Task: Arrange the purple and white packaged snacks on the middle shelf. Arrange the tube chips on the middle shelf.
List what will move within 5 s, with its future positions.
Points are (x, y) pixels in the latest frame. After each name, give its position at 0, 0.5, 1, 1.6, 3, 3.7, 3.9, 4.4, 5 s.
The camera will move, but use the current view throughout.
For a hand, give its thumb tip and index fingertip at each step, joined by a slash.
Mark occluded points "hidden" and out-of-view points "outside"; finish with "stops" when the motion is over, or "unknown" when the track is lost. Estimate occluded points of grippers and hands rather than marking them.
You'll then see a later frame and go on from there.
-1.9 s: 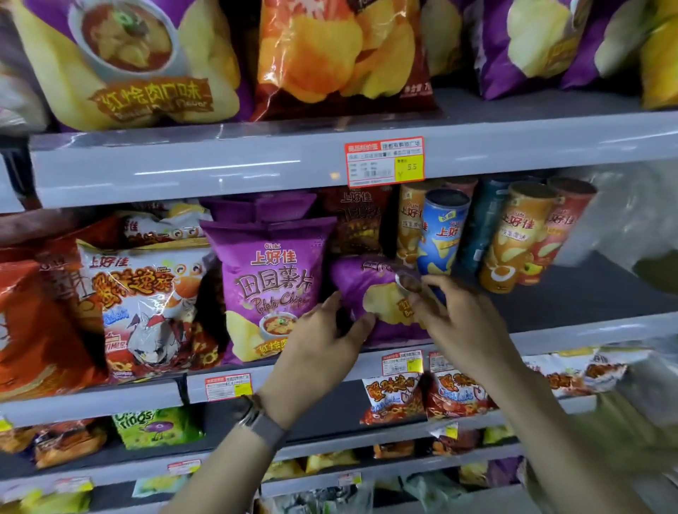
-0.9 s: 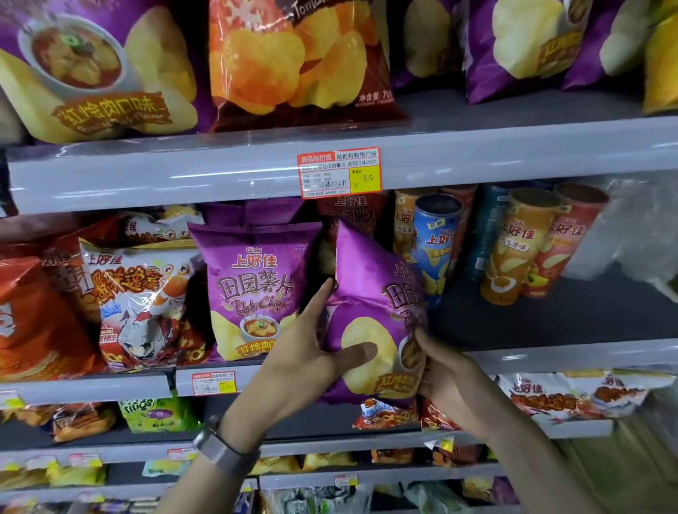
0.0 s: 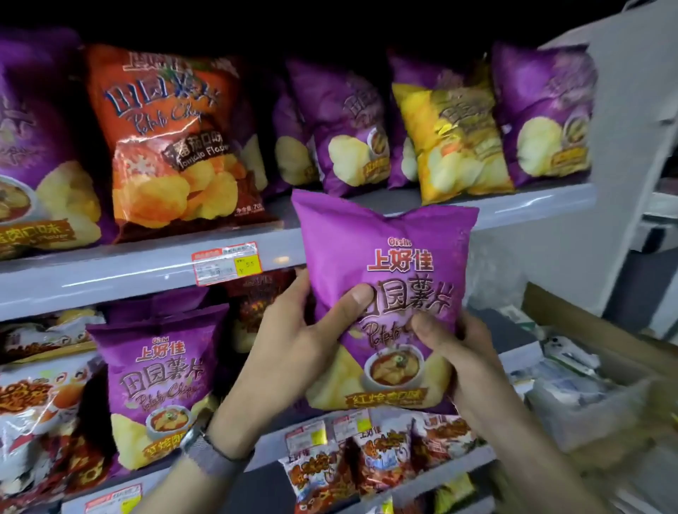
purple potato chip bag: (383, 307) (379, 154) (344, 132) (339, 136) (346, 192) stops
blue chip tube: (332, 306) (332, 306) (332, 306) (332, 306) (335, 308) (285, 323) (274, 322) stops
orange-yellow chip tube: (397, 299) (397, 299) (397, 299) (397, 299) (398, 294) (367, 298) (335, 306) (323, 307) (323, 306)
left hand: (363, 287)/(355, 281) (370, 114)/(359, 114) (332, 129)/(313, 105) (337, 174)/(294, 115) (354, 351)/(312, 323) (305, 354)/(284, 344) (295, 355)/(268, 343) stops
right hand: (405, 326)/(401, 303) (407, 99)/(395, 120) (373, 107)/(388, 83) (370, 178)/(395, 113) (400, 340)/(405, 318) (354, 331)/(372, 320) (324, 346)/(341, 329) (319, 348)/(334, 324) (400, 299)/(429, 294)

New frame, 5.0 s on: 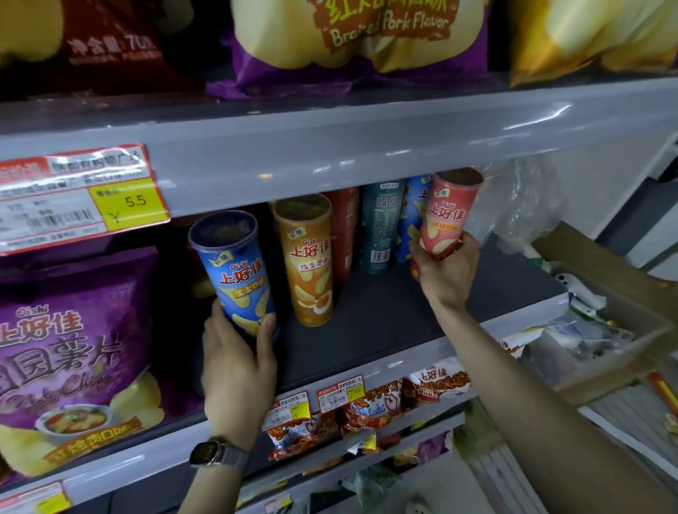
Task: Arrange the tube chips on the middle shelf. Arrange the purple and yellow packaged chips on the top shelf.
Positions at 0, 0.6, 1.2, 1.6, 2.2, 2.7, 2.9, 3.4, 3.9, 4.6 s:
blue chip tube: (237, 273) (238, 273) (231, 276) (383, 282) (437, 230) stops
orange-yellow chip tube: (307, 261) (307, 261) (307, 261) (307, 261) (307, 259) (307, 260) (327, 274) stops
red chip tube: (445, 220) (360, 248) (355, 246) (357, 253) stops
left hand: (268, 318)/(229, 301) (265, 316)/(226, 299) (262, 319)/(222, 299) (362, 336)/(333, 290) (312, 317)/(287, 287) (308, 329)/(292, 297) (311, 343)/(303, 322) (546, 416)/(516, 393) (654, 420)/(595, 388) unknown
right hand: (409, 240)/(446, 234) (341, 289)/(360, 256) (352, 294)/(374, 270) (362, 330)/(377, 294) (429, 255)/(435, 239) (439, 256)/(444, 248) (444, 283)/(447, 266) (563, 391)/(547, 366) outside/(637, 376) outside

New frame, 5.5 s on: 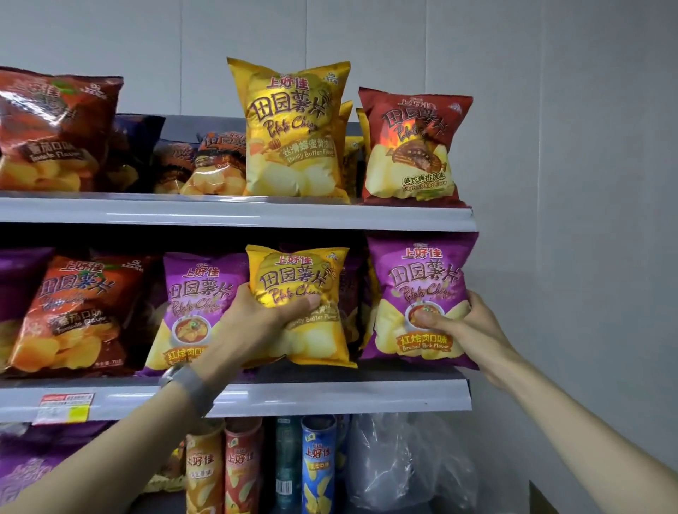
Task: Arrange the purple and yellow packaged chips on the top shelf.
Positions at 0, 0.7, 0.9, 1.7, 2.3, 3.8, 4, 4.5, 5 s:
purple potato chip bag: (196, 309) (196, 309) (196, 309) (196, 309) (196, 309) (219, 307) (194, 308) (142, 309) (212, 313)
yellow potato chip bag: (300, 305) (332, 318) (392, 307) (413, 319) (419, 317) (419, 317) (419, 317) hidden hidden
purple potato chip bag: (420, 299) (342, 299) (314, 299) (327, 307) (321, 306) stops
red-orange tomato chip bag: (79, 315) (79, 315) (79, 315) (79, 315) (79, 315) (73, 300) (5, 318) outside outside
left hand: (319, 303)/(291, 300) (353, 330)/(306, 285) (417, 320)/(372, 278) (352, 346)/(342, 282) (325, 362)/(321, 342) (75, 300)/(28, 241) outside outside outside
right hand: (413, 321)/(436, 294) (366, 318)/(375, 300) (423, 312)/(407, 303) (427, 336)/(419, 320) (346, 362)/(351, 337) (176, 300)/(212, 290) (145, 307)/(204, 288) (91, 316)/(176, 288) (175, 314)/(246, 281)

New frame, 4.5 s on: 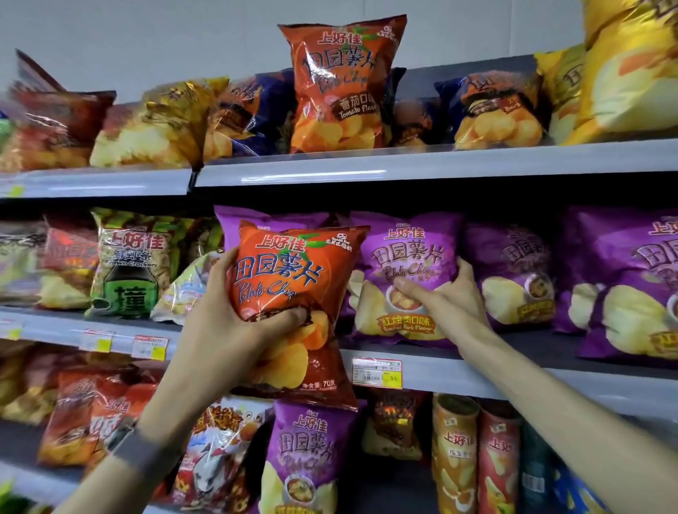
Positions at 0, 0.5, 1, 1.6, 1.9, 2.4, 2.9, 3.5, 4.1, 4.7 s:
purple potato chip bag: (407, 278) (494, 285) (508, 288) stops
red-orange tomato chip bag: (295, 313) (253, 296) (188, 305) (186, 308) (261, 266) (290, 272) (294, 272) (290, 271) (300, 273) (297, 270)
purple potato chip bag: (260, 220) (260, 220) (268, 275) (320, 270) (375, 269) (385, 275) (391, 278) stops
left hand: (311, 315)/(242, 240) (264, 306)/(200, 236) (209, 316)/(121, 244) (206, 316)/(118, 254) (279, 272)/(214, 217) (306, 274)/(249, 227) (302, 278)/(252, 236) (300, 305)/(248, 251) (301, 267)/(264, 234) (296, 365)/(281, 355)
right hand: (394, 282)/(447, 256) (485, 284)/(553, 248) (274, 283)/(328, 247) (323, 259)/(382, 239) (377, 257)/(440, 236) (396, 272)/(413, 274) (399, 275)/(425, 264) (408, 294)/(434, 261) (437, 330)/(437, 292) (380, 380)/(382, 377)

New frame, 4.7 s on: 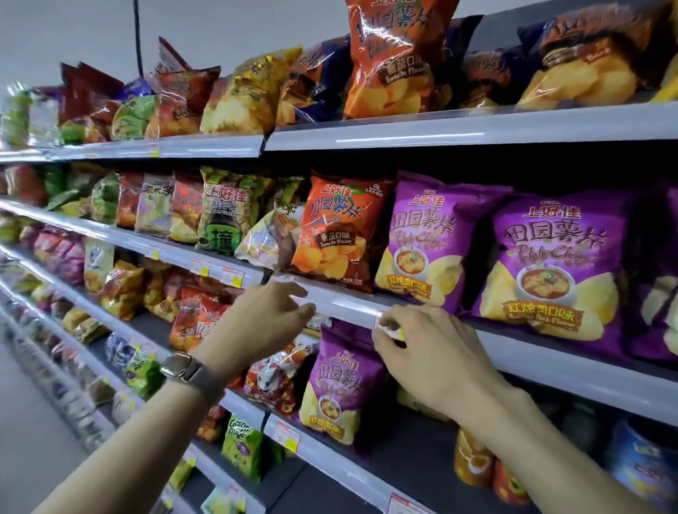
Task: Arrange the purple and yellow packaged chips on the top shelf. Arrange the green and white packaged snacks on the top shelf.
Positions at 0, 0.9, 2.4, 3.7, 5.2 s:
green prawn cracker bag: (227, 212) (227, 212) (183, 207) (202, 213) (168, 214)
white pony corn stick bag: (271, 240) (271, 240) (263, 227) (258, 204) (245, 206)
left hand: (315, 303)/(309, 295) (205, 246)/(205, 235) (180, 192)/(185, 208) (191, 196)/(207, 210) (152, 202)/(172, 206)
right hand: (375, 325)/(384, 326) (227, 227)/(244, 225) (258, 228)/(286, 205) (253, 197)/(265, 196) (223, 232)/(245, 196)

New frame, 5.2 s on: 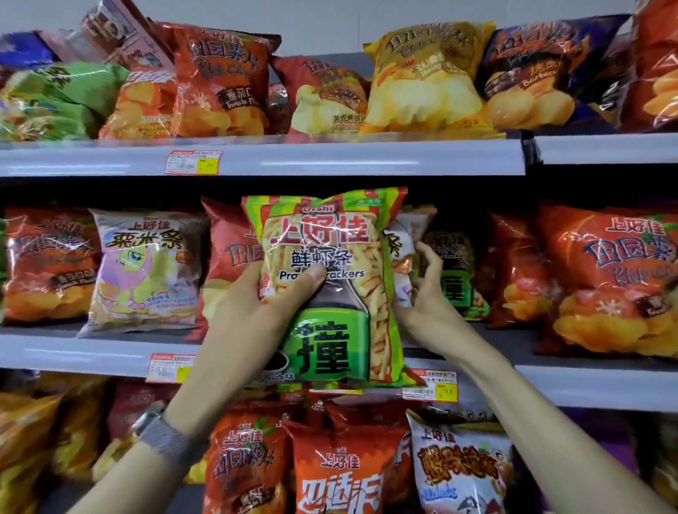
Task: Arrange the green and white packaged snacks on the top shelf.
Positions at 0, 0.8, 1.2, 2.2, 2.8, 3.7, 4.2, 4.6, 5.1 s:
green prawn cracker bag: (328, 288) (480, 275) (482, 275) (469, 279) stops
white pony corn stick bag: (408, 254) (358, 274) stops
white pony corn stick bag: (145, 271) (145, 271) (145, 271) (145, 271) (145, 271) (154, 253) (97, 249) (57, 256) (172, 255)
red steak-flavor chip bag: (229, 260) (229, 260) (229, 260) (229, 260) (229, 260) (189, 271) (165, 273) (103, 268) (59, 235)
left hand: (316, 269)/(306, 271) (491, 273)/(452, 261) (478, 281)/(460, 264) (284, 364)/(303, 323) (93, 290)/(87, 249) (138, 256)/(110, 221) (71, 251)/(59, 230) (4, 248)/(17, 232) (123, 267)/(111, 229)
right hand: (375, 303)/(412, 239) (494, 294)/(502, 264) (500, 299)/(518, 263) (332, 344)/(361, 329) (221, 304)/(275, 258) (224, 303)/(277, 290) (213, 300)/(255, 293) (145, 296)/(188, 295) (225, 265)/(233, 271)

